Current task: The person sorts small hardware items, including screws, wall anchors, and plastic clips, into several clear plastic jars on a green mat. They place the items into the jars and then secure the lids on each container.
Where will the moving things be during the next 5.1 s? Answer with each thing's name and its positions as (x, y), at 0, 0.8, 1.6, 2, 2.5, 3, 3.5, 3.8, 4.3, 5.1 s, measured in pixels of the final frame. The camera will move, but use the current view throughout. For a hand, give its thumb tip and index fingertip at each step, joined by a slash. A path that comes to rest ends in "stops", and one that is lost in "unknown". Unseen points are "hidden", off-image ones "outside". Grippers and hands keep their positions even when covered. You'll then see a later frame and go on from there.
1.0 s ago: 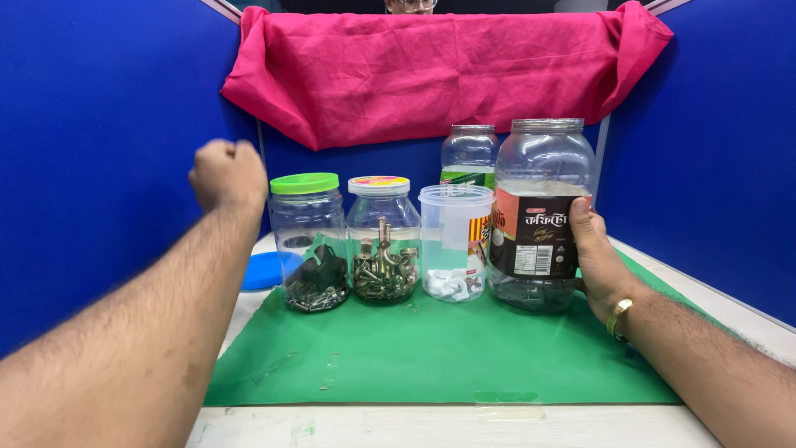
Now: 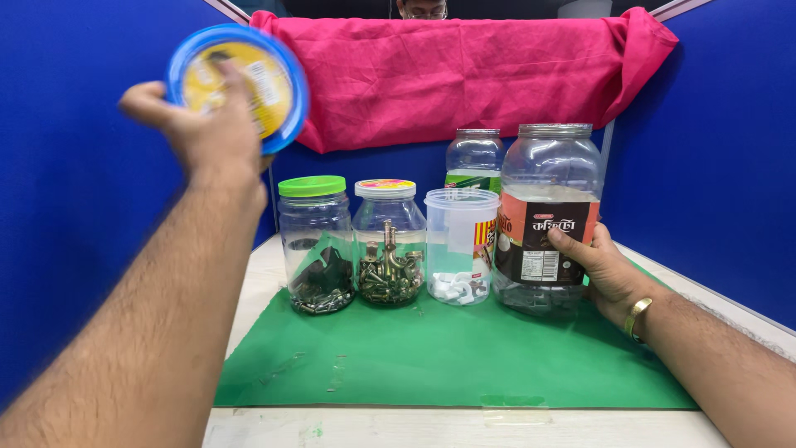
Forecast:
blue lid with yellow label: (236, 90) (467, 190) (462, 197) (455, 197) stops
left hand: (238, 79)/(173, 83) (490, 200)/(437, 179) (479, 220)/(442, 190) (437, 337)/(409, 341) (419, 347)/(388, 357) (422, 347)/(387, 357) (421, 342)/(385, 351) (418, 340)/(380, 351) (418, 338)/(381, 346) (418, 300)/(396, 333)
right hand: (548, 227)/(557, 218) (557, 233)/(570, 223) (557, 231)/(570, 221) (565, 224)/(578, 215) (485, 311)/(511, 338) (484, 325)/(511, 348) (484, 316)/(515, 344) (484, 314)/(515, 343) (485, 313)/(514, 341) (497, 294)/(521, 326)

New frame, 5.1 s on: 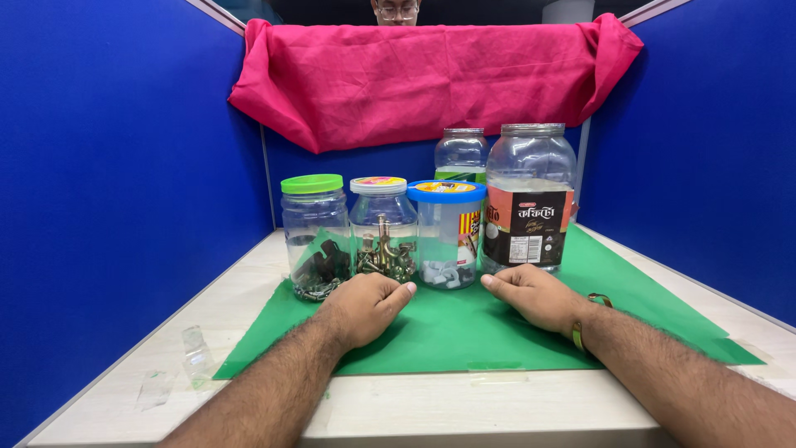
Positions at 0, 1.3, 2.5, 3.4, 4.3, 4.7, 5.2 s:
left hand: (412, 287)/(392, 319) (382, 241)/(375, 297) (423, 315)/(406, 333) (423, 365)/(411, 339) (427, 363)/(411, 344) (426, 365)/(408, 349) (418, 357)/(402, 353)
right hand: (484, 281)/(507, 310) (503, 240)/(511, 287) (453, 313)/(468, 330) (486, 368)/(476, 337) unknown

